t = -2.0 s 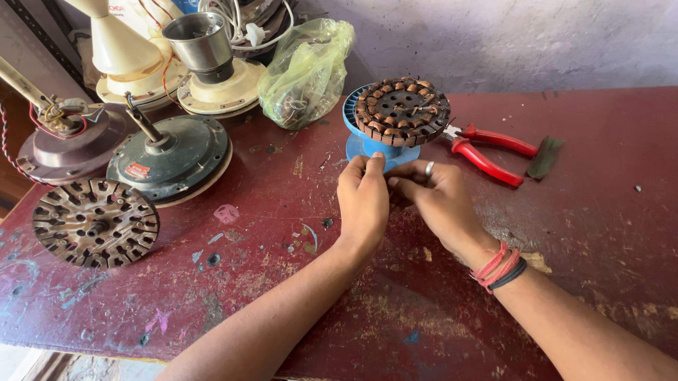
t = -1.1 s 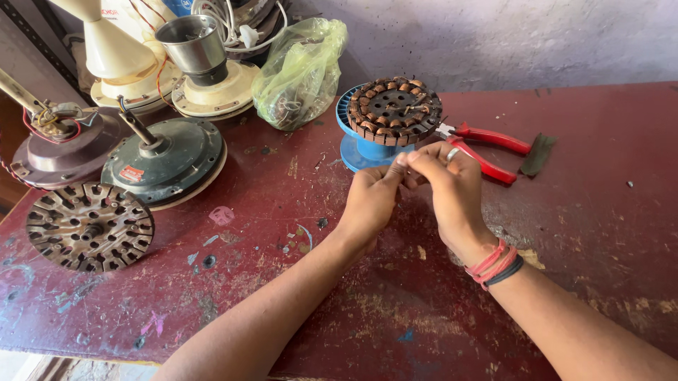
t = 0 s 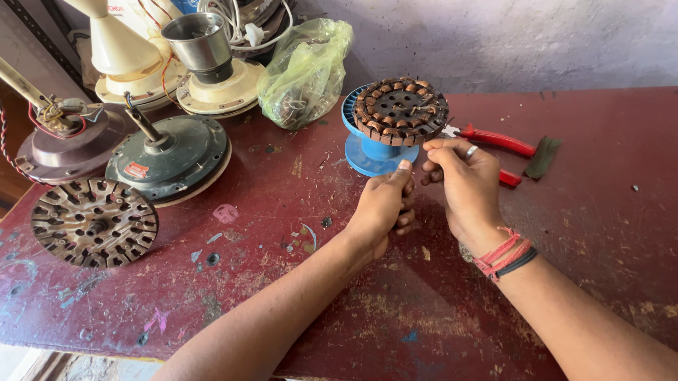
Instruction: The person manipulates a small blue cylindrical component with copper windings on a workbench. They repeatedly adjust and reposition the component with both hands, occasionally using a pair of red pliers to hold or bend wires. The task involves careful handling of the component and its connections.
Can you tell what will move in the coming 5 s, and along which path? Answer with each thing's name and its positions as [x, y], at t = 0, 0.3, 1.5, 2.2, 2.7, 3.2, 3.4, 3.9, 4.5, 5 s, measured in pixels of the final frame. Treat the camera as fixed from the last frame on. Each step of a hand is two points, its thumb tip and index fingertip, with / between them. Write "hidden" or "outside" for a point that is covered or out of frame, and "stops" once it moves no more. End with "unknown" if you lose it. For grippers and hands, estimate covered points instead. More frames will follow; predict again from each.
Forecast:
thin copper wire: [415, 158] [420, 156] [401, 168] [441, 184] [417, 170] [404, 168] [405, 161] [404, 169] [407, 174] [420, 169]
left hand: [406, 159]/[408, 190] [409, 162]/[401, 189] [389, 185]/[392, 181] [409, 210]/[436, 206] [387, 193]/[395, 177] [373, 171]/[379, 171] [385, 166]/[395, 168] [403, 176]/[412, 201] [412, 187]/[417, 192] [406, 189]/[394, 203]
right hand: [435, 152]/[429, 150] [440, 150]/[433, 147] [420, 155]/[408, 152] [464, 142]/[462, 153] [438, 146]/[449, 173] [425, 155]/[423, 166] [423, 158]/[417, 157] [415, 160]/[397, 164] [411, 163]/[401, 160] [438, 145]/[436, 152]

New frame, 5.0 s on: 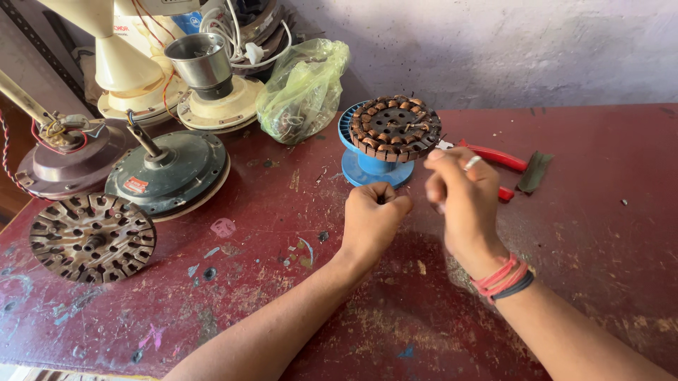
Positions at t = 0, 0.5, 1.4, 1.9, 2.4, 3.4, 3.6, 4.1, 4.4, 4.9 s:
thin copper wire: [415, 182] [388, 185] [413, 180] [405, 198] [410, 178] [404, 183] [405, 176] [418, 180] [423, 179] [416, 177]
left hand: [402, 202]/[391, 216] [374, 169]/[367, 192] [392, 174]/[394, 186] [408, 181]/[413, 192] [403, 182]/[410, 178] [403, 171]/[411, 182] [401, 165]/[407, 162] [421, 193]/[422, 186] [417, 191]/[418, 189] [405, 178]/[404, 181]
right hand: [433, 159]/[431, 166] [403, 185]/[397, 197] [435, 189]/[433, 202] [398, 214]/[405, 235] [422, 170]/[416, 180] [403, 190]/[404, 204] [414, 176]/[409, 193] [420, 167]/[415, 163] [431, 166]/[428, 157] [432, 175]/[424, 176]

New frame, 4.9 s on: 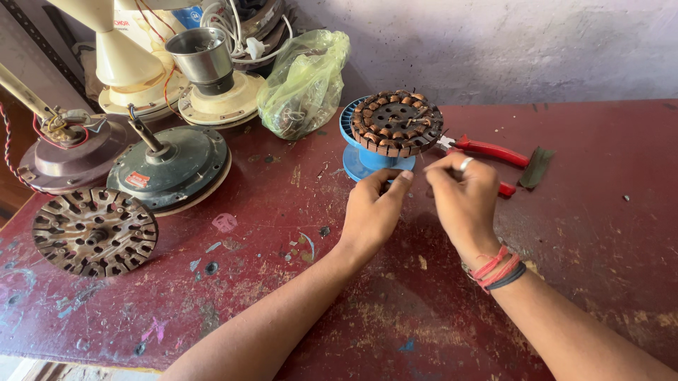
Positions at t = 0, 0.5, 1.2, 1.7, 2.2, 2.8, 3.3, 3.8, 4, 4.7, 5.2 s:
thin copper wire: [417, 174] [399, 184] [425, 174] [419, 177] [411, 180] [415, 177] [430, 179] [404, 182] [418, 171] [419, 172] [412, 172]
left hand: [407, 174]/[405, 177] [394, 166]/[397, 175] [419, 189]/[418, 188] [408, 179]/[410, 180] [405, 171]/[405, 172] [420, 188]/[425, 179] [425, 194]/[428, 187] [404, 165]/[407, 168] [414, 173]/[416, 171] [411, 177]/[409, 178] [406, 174]/[406, 177]
right hand: [434, 172]/[425, 173] [406, 197]/[400, 205] [439, 163]/[427, 158] [439, 170]/[425, 175] [415, 185]/[400, 193] [421, 165]/[411, 163] [444, 162]/[428, 162] [405, 194]/[406, 215] [428, 163]/[412, 178] [434, 166]/[427, 169] [427, 168]/[421, 171]

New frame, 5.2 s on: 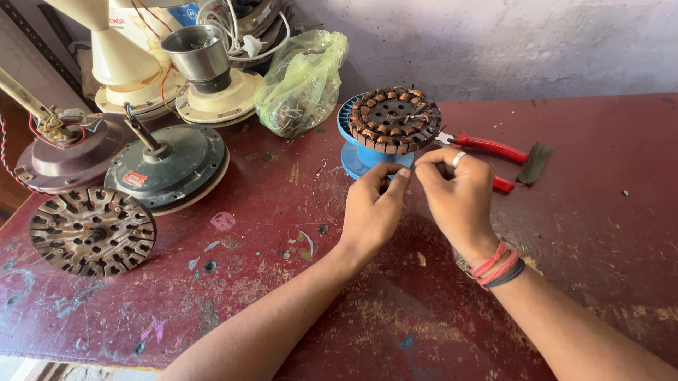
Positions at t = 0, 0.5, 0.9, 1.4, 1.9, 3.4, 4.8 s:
thin copper wire: [411, 169] [410, 173] [417, 169] [407, 183] [418, 171] [405, 162] [411, 167]
left hand: [405, 171]/[405, 174] [400, 171]/[400, 174] [401, 173]/[401, 174] [400, 174]/[400, 177] [423, 180]/[426, 184] [404, 167]/[408, 169] [399, 170]/[397, 182]
right hand: [426, 165]/[420, 168] [420, 173]/[418, 178] [437, 163]/[432, 170] [406, 190]/[415, 200] [438, 157]/[419, 164] [413, 161]/[405, 168] [421, 161]/[419, 163]

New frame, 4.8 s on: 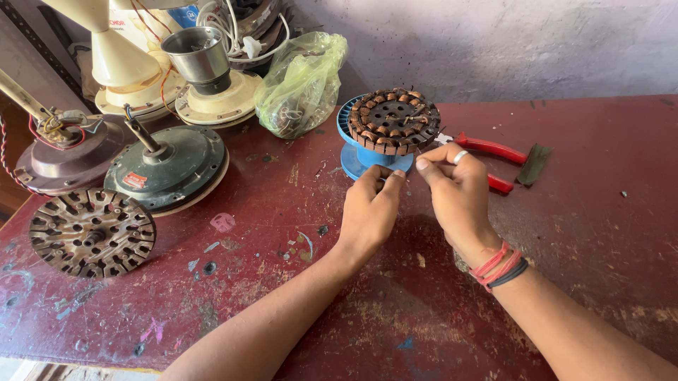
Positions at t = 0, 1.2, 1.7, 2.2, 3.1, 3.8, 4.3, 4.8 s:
thin copper wire: [410, 168] [397, 170] [406, 172] [416, 188] [428, 185] [417, 169] stops
left hand: [398, 171]/[397, 183] [396, 175]/[405, 191] [405, 183]/[415, 197] [427, 213]/[423, 228] [438, 233]/[430, 245] [410, 175]/[397, 208] [409, 170]/[396, 170] [409, 170]/[406, 171]
right hand: [420, 162]/[418, 164] [405, 168]/[393, 164] [412, 162]/[403, 154] [410, 173]/[407, 179] [430, 150]/[421, 140] [426, 163]/[421, 164] [429, 167]/[426, 168] [439, 164]/[435, 165]

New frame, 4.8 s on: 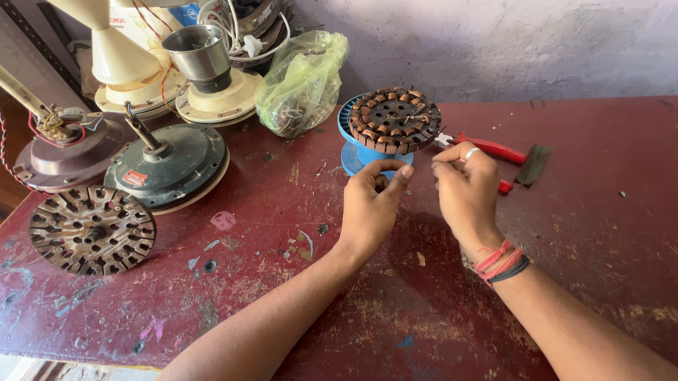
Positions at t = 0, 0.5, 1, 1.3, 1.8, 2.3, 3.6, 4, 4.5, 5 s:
thin copper wire: [421, 166] [413, 172] [417, 172] [405, 179] [419, 161] [423, 170] [403, 162] [407, 162] [393, 166] [388, 175]
left hand: [409, 170]/[406, 170] [407, 171]/[402, 167] [407, 171]/[403, 166] [402, 170]/[400, 168] [418, 173]/[421, 172] [420, 180]/[420, 185] [381, 170]/[395, 162] [397, 171]/[409, 164] [397, 173]/[404, 167] [390, 178]/[398, 175]
right hand: [438, 164]/[434, 165] [425, 175]/[423, 177] [433, 172]/[428, 174] [408, 190]/[406, 202] [427, 155]/[415, 169] [434, 160]/[425, 157] [416, 165]/[410, 178] [419, 159]/[407, 165] [405, 172]/[393, 155] [394, 177]/[384, 163]

